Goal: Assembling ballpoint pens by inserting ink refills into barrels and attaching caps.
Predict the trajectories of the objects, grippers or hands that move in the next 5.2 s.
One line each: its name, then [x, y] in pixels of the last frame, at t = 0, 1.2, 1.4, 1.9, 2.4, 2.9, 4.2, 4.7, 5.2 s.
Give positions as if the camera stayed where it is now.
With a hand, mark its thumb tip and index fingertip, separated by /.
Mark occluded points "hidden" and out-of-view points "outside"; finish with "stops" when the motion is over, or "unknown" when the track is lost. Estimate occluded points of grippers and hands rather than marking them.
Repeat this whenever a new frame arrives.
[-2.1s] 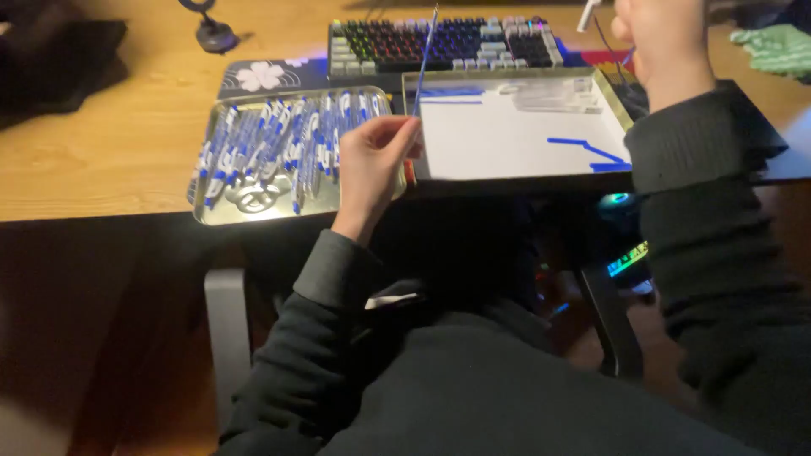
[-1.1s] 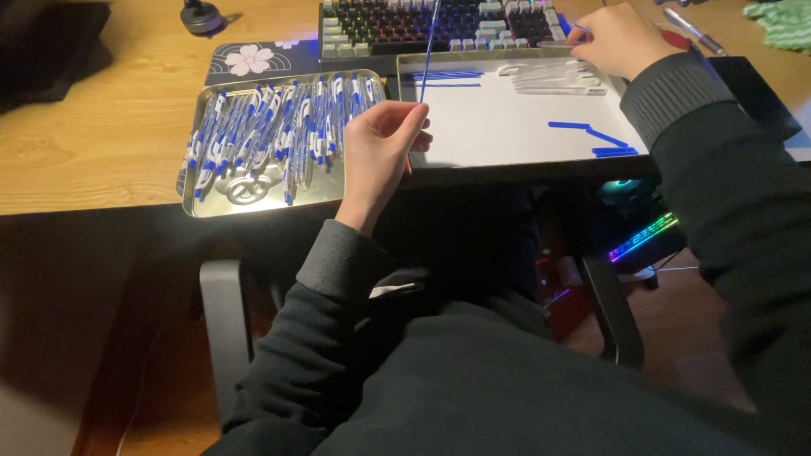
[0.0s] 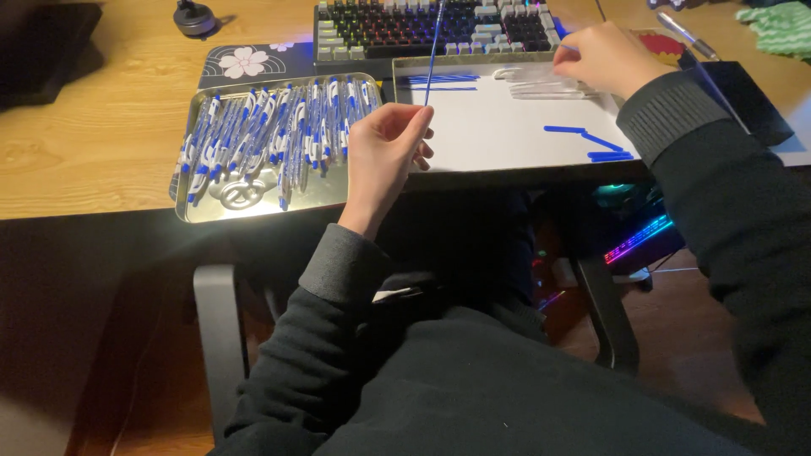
blue ink refill: [433, 54] [448, 72] [445, 56] [415, 61] [416, 61] [415, 61] [570, 151] stops
blue ink refill: hidden [536, 25] [529, 50] [474, 96] [437, 127] hidden hidden hidden [608, 95]
left hand: [431, 111]/[433, 119] [435, 121]/[433, 130] [432, 119]/[430, 127] [406, 122]/[408, 131] [415, 120]/[411, 122] [407, 126]/[409, 135] [435, 133]/[435, 138] stops
right hand: [559, 69]/[560, 69] [472, 25]/[484, 55] [473, 27]/[451, 22] [472, 60]/[462, 80] [424, 164]/[421, 152] [428, 101]/[422, 114] [582, 138]/[575, 140] [596, 119]/[595, 116] [586, 127]/[584, 113]

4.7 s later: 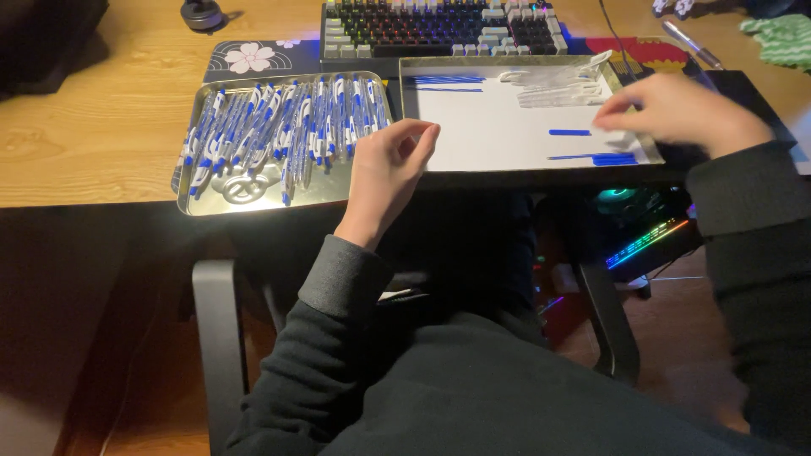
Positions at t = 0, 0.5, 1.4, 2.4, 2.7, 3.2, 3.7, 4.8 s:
blue ink refill: [577, 157] [577, 157] [577, 157] [513, 104] [516, 62] [455, 76] hidden hidden
blue ink refill: hidden [610, 101] hidden hidden hidden [599, 127] [615, 138] [596, 95]
blue pen plunger: [569, 132] [569, 132] [611, 105] [545, 83] [559, 71] [611, 163] [627, 161] hidden
left hand: [437, 133]/[438, 138] [438, 132]/[439, 137] [437, 133]/[438, 138] [501, 123]/[498, 95] [509, 113]/[517, 91] [416, 75]/[420, 86] [412, 64]/[424, 77] [367, 61]/[356, 83]
right hand: [598, 124]/[597, 122] [588, 132]/[586, 118] [602, 118]/[600, 128] [515, 92]/[520, 77] [522, 69]/[529, 53] [592, 142]/[583, 147] [597, 156]/[602, 166] [586, 71]/[583, 119]

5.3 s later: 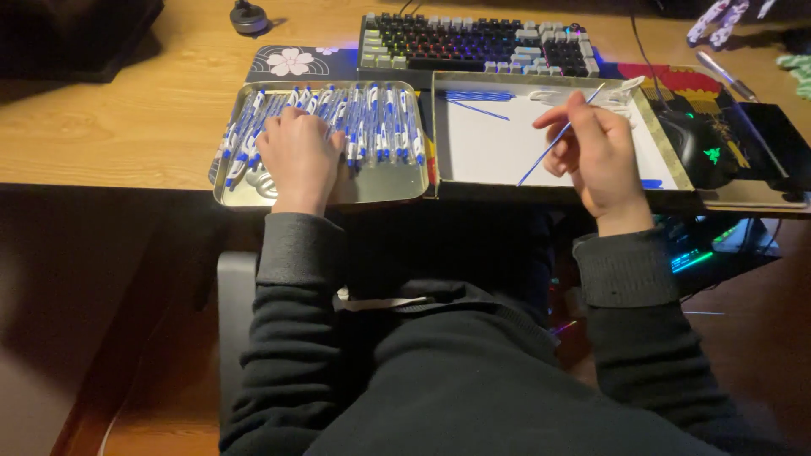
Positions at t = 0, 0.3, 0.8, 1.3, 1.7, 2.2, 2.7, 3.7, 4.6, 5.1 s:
blue ink refill: [561, 133] [544, 138] [538, 130] [555, 114] [541, 126] [548, 122] [539, 116] [542, 120] [626, 86] [605, 114]
clear pen barrel with white clip: hidden hidden hidden [516, 131] [517, 137] [509, 128] [451, 127] [474, 113] [498, 147] [527, 141]
blue pen plunger: hidden hidden hidden hidden hidden [469, 135] [465, 110] [453, 51] [525, 79] [565, 102]
left hand: [339, 140]/[323, 138] [327, 127]/[331, 135] [332, 109]/[337, 107] [506, 148]/[517, 125] [509, 156]/[514, 141] [503, 151]/[518, 104] [458, 98]/[481, 106] [480, 89]/[468, 75] [520, 130]/[512, 131] [539, 155]/[521, 155]
right hand: [574, 93]/[537, 122] [556, 100]/[522, 134] [560, 99]/[518, 123] [556, 100]/[526, 122] [542, 110]/[517, 126] [557, 104]/[539, 117] [569, 103]/[530, 105] [532, 114]/[511, 104] [602, 90]/[571, 80] [551, 107]/[538, 104]

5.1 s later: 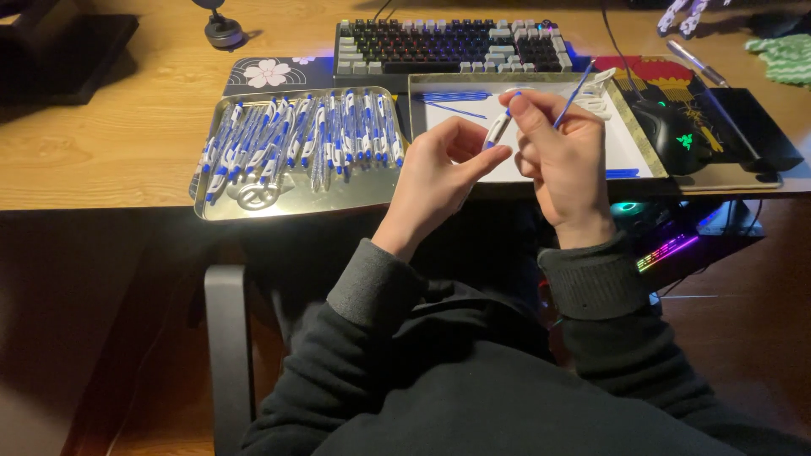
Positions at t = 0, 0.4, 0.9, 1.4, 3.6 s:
blue ink refill: [566, 106] [653, 59] [792, 22] [614, 54] hidden
clear pen barrel with white clip: [495, 137] [499, 176] [483, 164] [471, 160] [473, 168]
blue pen plunger: [514, 98] [581, 65] [709, 17] hidden [590, 175]
left hand: [508, 150]/[491, 151] [519, 163]/[516, 174] [500, 138]/[502, 150] [486, 132]/[492, 142] [477, 138]/[479, 121]
right hand: [514, 102]/[504, 101] [602, 44]/[580, 48] outside/[741, 6] [578, 81]/[578, 79] unknown

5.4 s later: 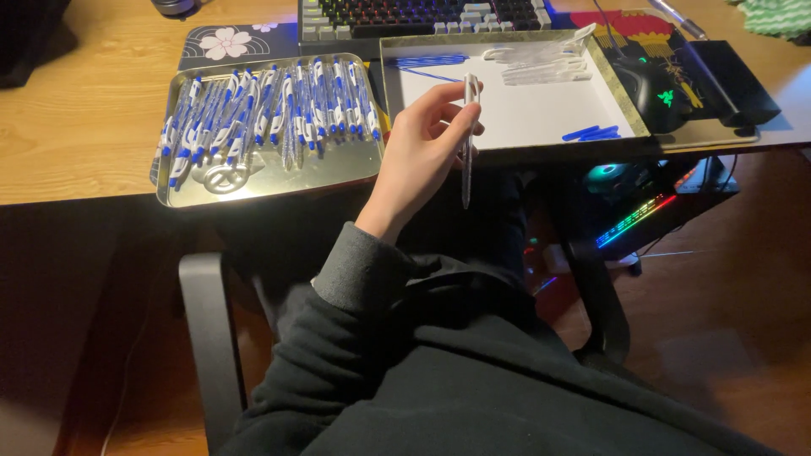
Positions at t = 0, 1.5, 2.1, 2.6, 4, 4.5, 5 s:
blue ink refill: hidden hidden hidden hidden hidden [524, 61] [576, 40]
clear pen barrel with white clip: [469, 142] [467, 143] [464, 144] [463, 144] [430, 98] [476, 51] outside
left hand: [476, 107]/[482, 91] [473, 110]/[483, 96] [472, 110]/[479, 97] [471, 113]/[478, 99] [383, 88]/[378, 65] [454, 128]/[459, 111] [461, 144]/[467, 130]

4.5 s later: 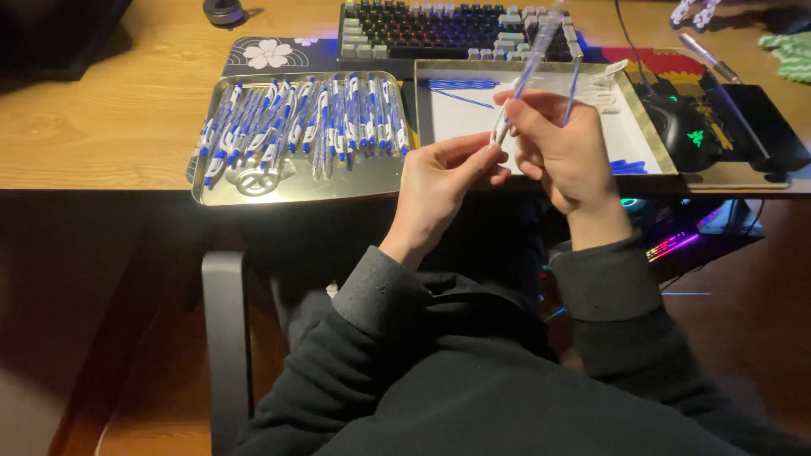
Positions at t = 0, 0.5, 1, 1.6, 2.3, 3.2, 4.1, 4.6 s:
blue ink refill: [572, 91] [623, 75] [671, 59] [624, 81] [578, 91] [584, 74] [595, 50] [523, 96]
clear pen barrel with white clip: [525, 79] [604, 11] [621, 55] [582, 68] [560, 110] hidden hidden hidden
blue ink refill: hidden [532, 109] [502, 80] [500, 80] [500, 82] [499, 98] [502, 99] [438, 74]
left hand: [496, 150]/[500, 134] [501, 166]/[506, 153] [480, 147]/[487, 134] [480, 146]/[486, 133] [482, 146]/[488, 135] [484, 149]/[492, 141] [484, 153]/[490, 144] [443, 127]/[444, 115]
right hand: [514, 102]/[501, 100] outside [608, 71]/[601, 74] [591, 109]/[585, 99] [571, 116]/[568, 113] [525, 88]/[506, 88] [531, 35]/[535, 41] [480, 120]/[478, 123]

